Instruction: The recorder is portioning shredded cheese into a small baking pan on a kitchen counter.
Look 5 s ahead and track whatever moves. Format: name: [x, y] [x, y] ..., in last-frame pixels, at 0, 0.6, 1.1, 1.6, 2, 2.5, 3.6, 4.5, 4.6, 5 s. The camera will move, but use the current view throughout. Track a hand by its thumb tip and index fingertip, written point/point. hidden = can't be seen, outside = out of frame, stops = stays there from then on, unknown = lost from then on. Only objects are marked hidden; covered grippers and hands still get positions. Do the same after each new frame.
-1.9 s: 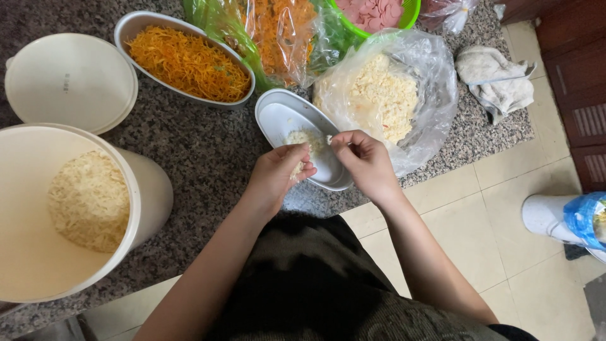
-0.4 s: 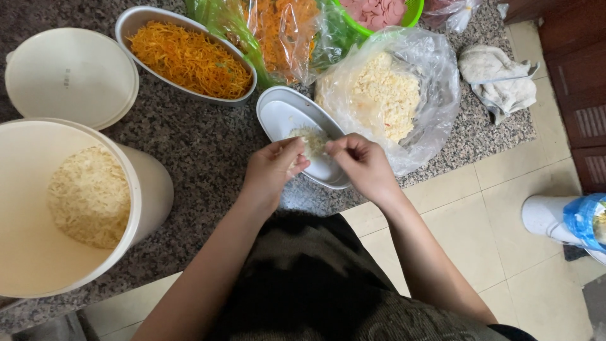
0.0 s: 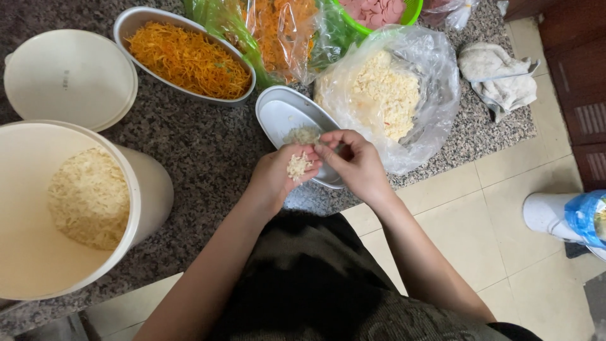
left hand: [300, 145]/[311, 147] [303, 145]/[313, 145] [314, 154]/[314, 154] [306, 151]/[307, 152] [316, 152]/[314, 148] [311, 157]/[314, 155] [308, 151]/[308, 158] [298, 141]/[310, 135] [306, 157]/[312, 140] [304, 154]/[316, 140]
right hand: [316, 151]/[320, 141] [311, 160]/[318, 160] [320, 154]/[318, 153] [324, 149]/[318, 148] [325, 151]/[323, 148] [319, 155]/[319, 149] [343, 141]/[342, 142] [307, 162]/[309, 159] [314, 157]/[315, 155] [312, 157]/[312, 156]

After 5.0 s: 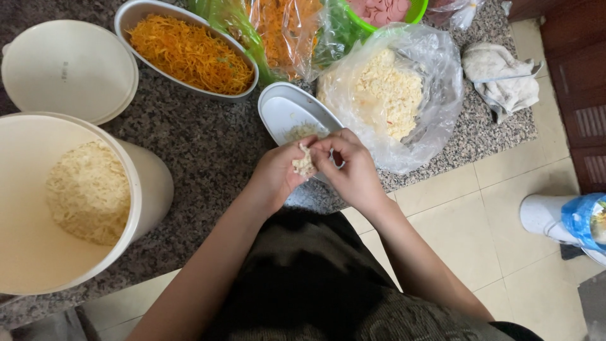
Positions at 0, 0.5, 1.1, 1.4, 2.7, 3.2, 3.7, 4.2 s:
left hand: [306, 151]/[317, 137] [312, 149]/[314, 149] [312, 145]/[318, 141] [320, 154]/[322, 152] [314, 144]/[315, 152] [314, 146]/[315, 152] [319, 152]/[319, 157] [317, 148]/[315, 146]
right hand: [314, 154]/[314, 153] [328, 145]/[327, 146] [328, 146]/[323, 151] [327, 145]/[323, 150] [332, 146]/[331, 146] [328, 149]/[328, 139] [330, 146]/[329, 143] [334, 141]/[333, 139]

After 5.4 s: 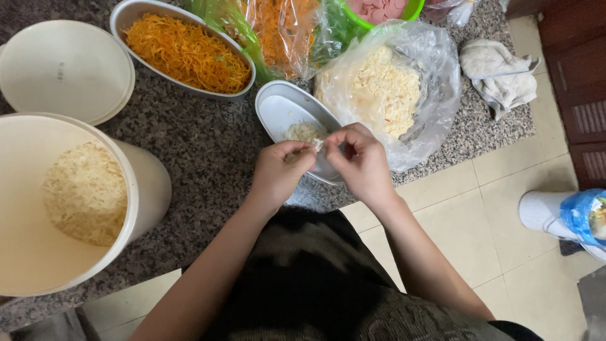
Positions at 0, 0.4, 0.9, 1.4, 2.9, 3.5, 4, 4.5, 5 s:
left hand: [318, 155]/[316, 148] [318, 151]/[314, 147] [317, 151]/[315, 146] [315, 153]/[313, 148] [306, 141]/[312, 136] [312, 150]/[310, 140] [315, 151]/[310, 140] [309, 151]/[307, 139] [312, 153]/[312, 140]
right hand: [328, 145]/[327, 145] [331, 146]/[331, 145] [324, 152]/[324, 150] [324, 154]/[325, 154] [317, 155]/[319, 150] [330, 146]/[330, 144] [319, 151]/[321, 148] [328, 147]/[325, 145] [321, 151]/[321, 149]

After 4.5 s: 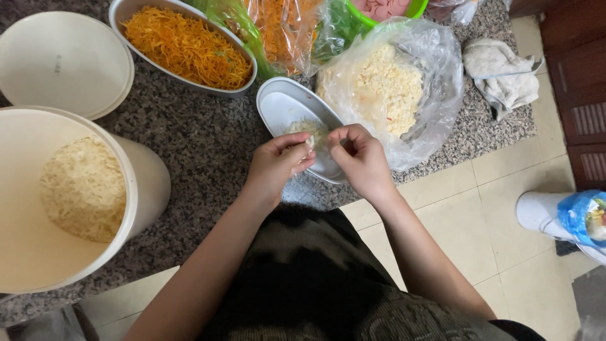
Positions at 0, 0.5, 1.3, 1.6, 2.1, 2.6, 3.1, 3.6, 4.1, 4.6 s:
left hand: [310, 149]/[308, 136] [314, 151]/[313, 138] [316, 154]/[314, 149] [312, 154]/[311, 147] [316, 155]/[314, 149] [310, 146]/[317, 144] [308, 150]/[312, 136] [317, 151]/[312, 134] [315, 149]/[308, 134] [310, 148]/[307, 134]
right hand: [330, 144]/[327, 143] [322, 148]/[323, 147] [326, 151]/[326, 147] [337, 142]/[334, 139] [328, 152]/[327, 145] [323, 147]/[322, 145] [320, 153]/[323, 144] [327, 146]/[328, 141] [337, 140]/[337, 129] [324, 148]/[325, 146]

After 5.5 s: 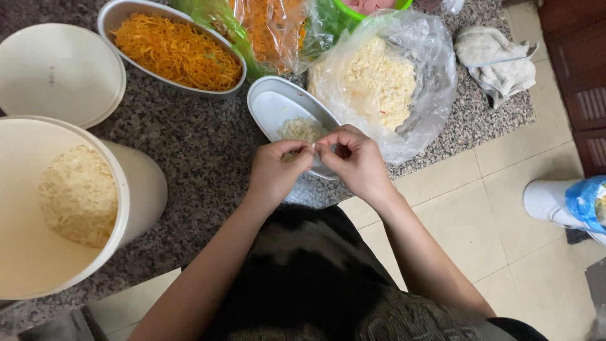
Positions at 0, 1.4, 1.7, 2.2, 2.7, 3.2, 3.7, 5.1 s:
left hand: [311, 155]/[310, 148] [299, 135]/[314, 143] [293, 131]/[307, 129] [312, 151]/[306, 129] [312, 148]/[306, 135] [308, 142]/[305, 134] [312, 147]/[313, 147] [308, 145]/[312, 152]
right hand: [319, 151]/[319, 148] [315, 147]/[319, 141] [312, 156]/[315, 148] [322, 145]/[319, 143] [329, 137]/[328, 134] [317, 150]/[319, 145] [319, 143]/[317, 145] [332, 136]/[333, 132]

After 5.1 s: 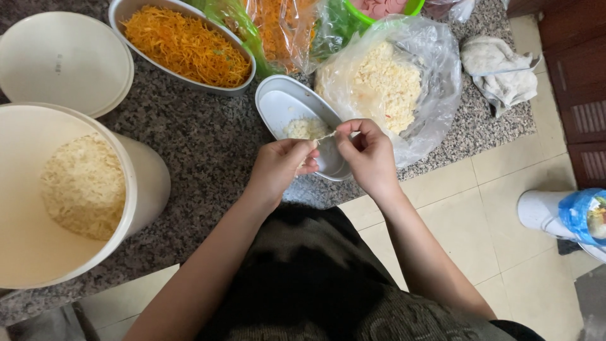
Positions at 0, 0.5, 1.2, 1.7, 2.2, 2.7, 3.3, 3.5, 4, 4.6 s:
left hand: [313, 144]/[316, 152] [315, 147]/[316, 154] [296, 130]/[308, 132] [312, 151]/[313, 130] [314, 148]/[311, 134] [316, 146]/[312, 135] [315, 150]/[310, 131] [314, 150]/[310, 132] [300, 139]/[308, 129] [308, 149]/[311, 131]
right hand: [338, 136]/[338, 132] [323, 146]/[323, 144] [322, 147]/[322, 141] [322, 150]/[323, 150] [329, 144]/[330, 142] [322, 149]/[322, 145] [335, 140]/[333, 132] [318, 151]/[319, 142] [322, 149]/[323, 140] [325, 145]/[326, 144]

